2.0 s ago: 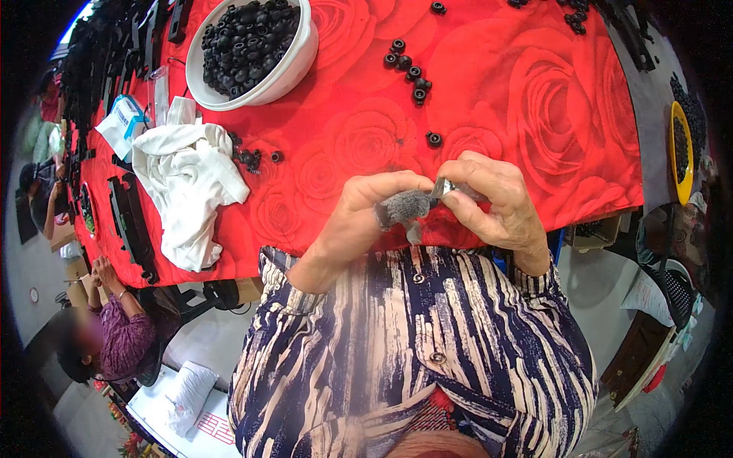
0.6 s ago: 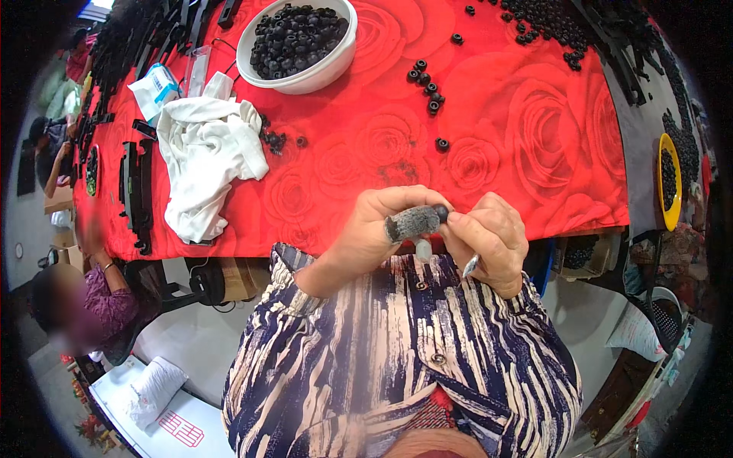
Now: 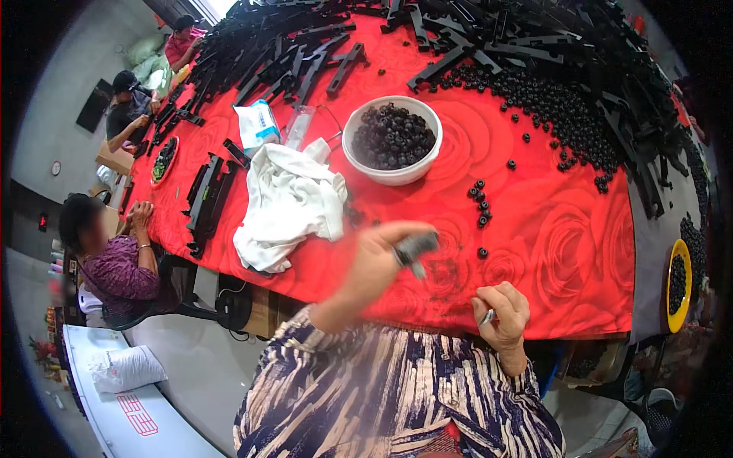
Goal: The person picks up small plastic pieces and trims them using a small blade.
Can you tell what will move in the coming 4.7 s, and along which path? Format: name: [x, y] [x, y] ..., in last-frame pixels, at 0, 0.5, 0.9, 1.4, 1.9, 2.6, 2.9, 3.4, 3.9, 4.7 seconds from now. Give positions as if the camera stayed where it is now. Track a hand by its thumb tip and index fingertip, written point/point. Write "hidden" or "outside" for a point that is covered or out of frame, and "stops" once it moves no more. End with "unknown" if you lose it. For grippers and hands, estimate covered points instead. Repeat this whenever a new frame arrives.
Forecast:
small metal trimming blade: [488, 317] [496, 310] [511, 307] [495, 292] [489, 294] [481, 335] [477, 344] [485, 296] [475, 292] [474, 292]
small black plastic bead: [482, 253] [482, 253] [481, 250] [475, 275] [465, 282] [462, 301] [463, 300] stops
left hand: [427, 241]/[436, 233] [409, 172]/[417, 160] [473, 252]/[481, 241] [463, 273]/[472, 278] [453, 278]/[462, 292] [455, 300]/[467, 301] [451, 301]/[466, 298] [449, 301]/[464, 294] [448, 303]/[465, 294] [448, 296]/[463, 290]
right hand: [475, 299]/[481, 293] [483, 288]/[489, 283] [498, 284]/[505, 280] [473, 287]/[479, 266] [463, 292]/[464, 273] [453, 312]/[465, 290] [455, 322]/[467, 300] [482, 307]/[484, 284] [478, 300]/[478, 284] [474, 300]/[476, 283]

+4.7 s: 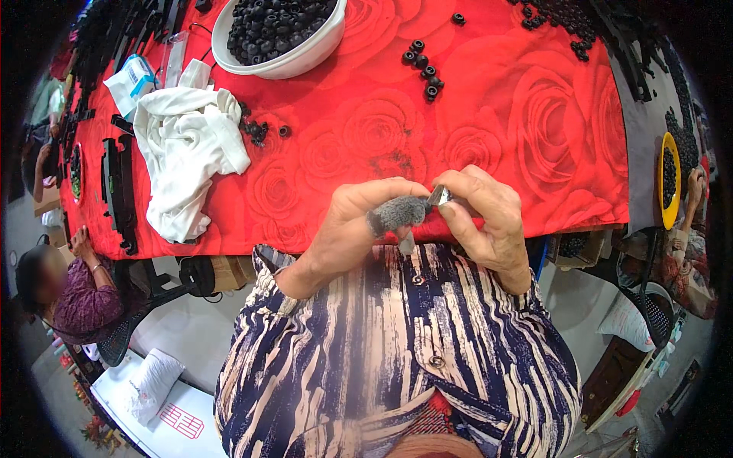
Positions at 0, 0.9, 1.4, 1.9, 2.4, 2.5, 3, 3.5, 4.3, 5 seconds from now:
small metal trimming blade: [441, 196] [460, 175] [455, 230] [459, 261] [457, 206] [450, 198] [446, 196] [445, 200] [440, 220] [444, 194]
small black plastic bead: [426, 206] [418, 177] [425, 212] [431, 215] [428, 207] [430, 207] [431, 209] [431, 211] [424, 197] [426, 207]
left hand: [407, 208]/[426, 195] [405, 186]/[415, 170] [410, 211]/[417, 211] [418, 223]/[436, 210] [416, 216]/[431, 202] [417, 215]/[432, 201] [414, 215]/[433, 200] [413, 215]/[431, 202] [406, 191]/[425, 202] [411, 217]/[429, 200]
right hand: [444, 206]/[441, 184] [443, 192]/[445, 170] [424, 229]/[424, 202] [428, 233]/[433, 203] [453, 215]/[450, 192] [453, 207]/[449, 189] [449, 206]/[449, 190] [449, 208]/[447, 193] [422, 209]/[427, 185] [449, 202]/[443, 184]

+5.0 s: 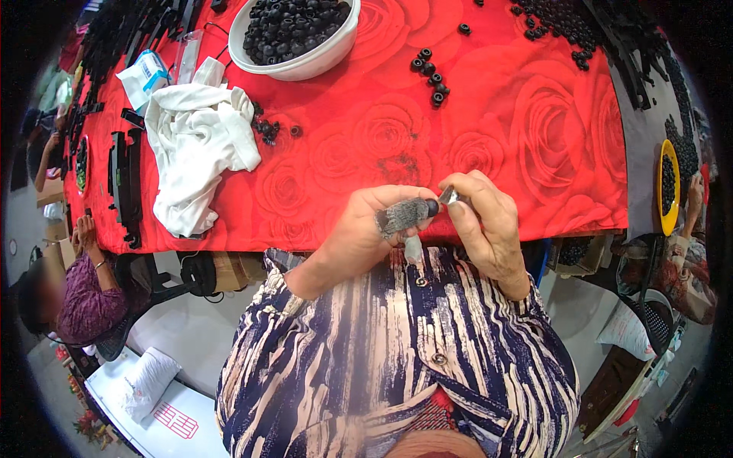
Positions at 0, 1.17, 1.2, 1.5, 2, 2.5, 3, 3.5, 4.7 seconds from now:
small metal trimming blade: [449, 196] [440, 201] [444, 207] [445, 243] [456, 198] [449, 198] [438, 198] [439, 203] [436, 196]
small black plastic bead: [438, 98] [438, 98] [438, 98] [438, 98] [438, 98] [438, 98] [438, 98] [438, 98] [385, 137]
left hand: [417, 217]/[435, 201] [410, 191]/[427, 197] [410, 196]/[429, 201] [412, 196]/[432, 206] [274, 31]/[274, 17] outside outside [345, 420]/[357, 405] [369, 139]/[363, 104]
right hand: [454, 204]/[449, 186] [433, 212]/[435, 184] [432, 215]/[432, 187] [428, 214]/[432, 199] [435, 183]/[443, 180] [431, 186]/[439, 181] [424, 184]/[429, 180] [427, 190]/[437, 185] [426, 192]/[431, 181]

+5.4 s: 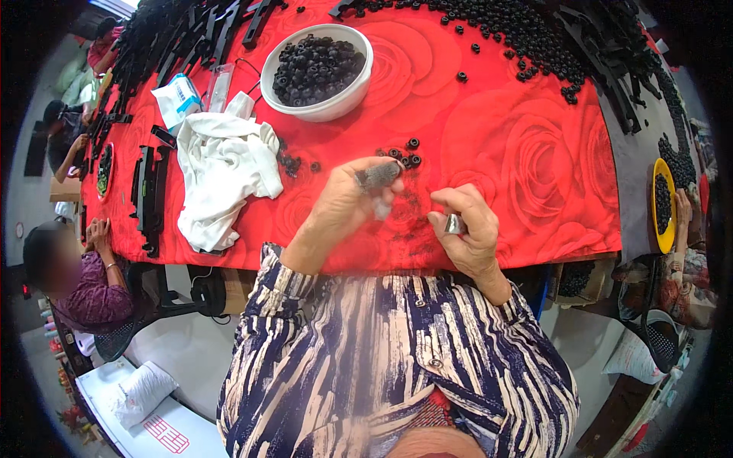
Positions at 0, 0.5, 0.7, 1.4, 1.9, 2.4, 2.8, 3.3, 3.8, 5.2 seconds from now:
small metal trimming blade: [454, 223] [438, 250] [449, 259] [463, 265] [469, 216] [443, 211] [444, 213] [441, 217] [448, 228] [464, 236]
small black plastic bead: [397, 167] [415, 235] [418, 261] [432, 228] [425, 215] [428, 219] [431, 220] [430, 223] [418, 205] [433, 225]
left hand: [386, 176]/[397, 171] [404, 226]/[413, 234] [412, 256]/[420, 257] [417, 230]/[433, 219] [413, 222]/[428, 210] [420, 228]/[433, 211] [420, 228]/[433, 214] [414, 228]/[431, 217] [411, 214]/[422, 201] [419, 237]/[425, 215]
right hand: [428, 218]/[434, 201] [420, 242]/[418, 224] [420, 268]/[415, 250] [427, 239]/[435, 213] [442, 234]/[452, 198] [447, 220]/[446, 205] [447, 222]/[446, 207] [446, 225]/[443, 209] [444, 240]/[440, 226] [426, 236]/[433, 220]

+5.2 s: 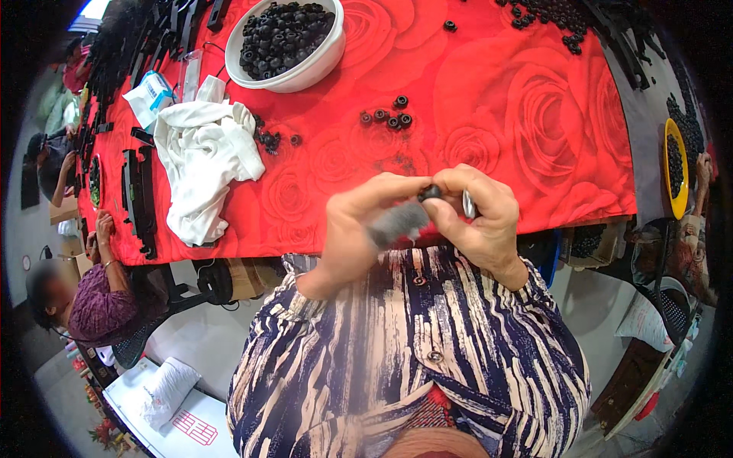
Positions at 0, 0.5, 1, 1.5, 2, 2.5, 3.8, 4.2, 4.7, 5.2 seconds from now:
small metal trimming blade: [468, 204] [460, 245] [475, 252] [460, 199] [445, 189] [443, 192] [449, 203] [460, 239] [468, 192] [464, 195]
small black plastic bead: [431, 194] [433, 216] [437, 210] [427, 202] [429, 204] [429, 205] [426, 191] [425, 199] hidden hidden
left hand: [417, 209]/[421, 182] [417, 220]/[433, 213] [417, 215]/[438, 200] [411, 209]/[430, 198] [409, 210]/[431, 199] [409, 210]/[430, 198] [407, 188]/[425, 197] [399, 198]/[422, 203] [242, 45]/[238, 19] [327, 95]/[332, 75]
right hand: [425, 206]/[431, 187] [432, 228]/[429, 201] [428, 223]/[438, 197] [453, 214]/[453, 191] [447, 199]/[446, 185] [447, 201]/[445, 185] [425, 205]/[429, 176] [428, 211]/[435, 200] [443, 176]/[450, 172] [441, 182]/[449, 177]

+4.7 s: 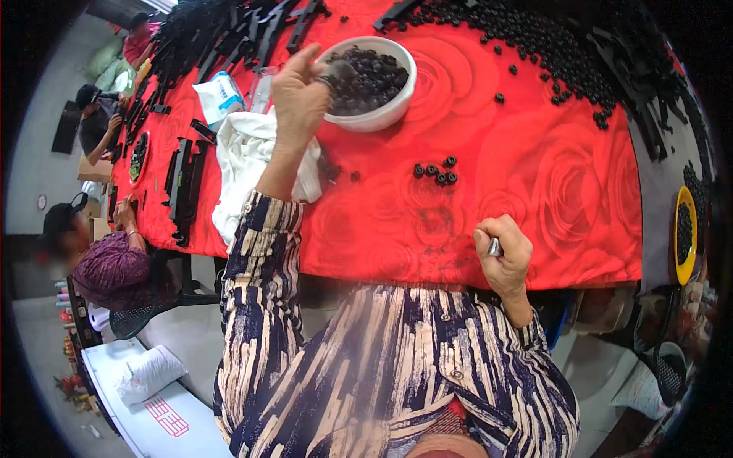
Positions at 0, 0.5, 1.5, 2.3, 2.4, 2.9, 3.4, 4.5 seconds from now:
small metal trimming blade: [495, 247] [491, 250] [479, 257] [498, 305] [498, 306] [500, 263] [474, 246] [473, 247]
small black plastic bead: [418, 171] [418, 171] [454, 239] [468, 269] [468, 268] [456, 254] stops
left hand: [329, 78]/[330, 52] [394, 143]/[401, 126] [439, 225]/[454, 232] [458, 268]/[472, 263] [455, 268]/[469, 262] [446, 259]/[460, 250] stops
right hand: [476, 231]/[483, 229] [473, 236]/[481, 232] [454, 254]/[457, 222] [459, 280]/[473, 262] [460, 279]/[474, 262] [480, 273]/[487, 245] [474, 258]/[477, 238] [472, 258]/[474, 240]

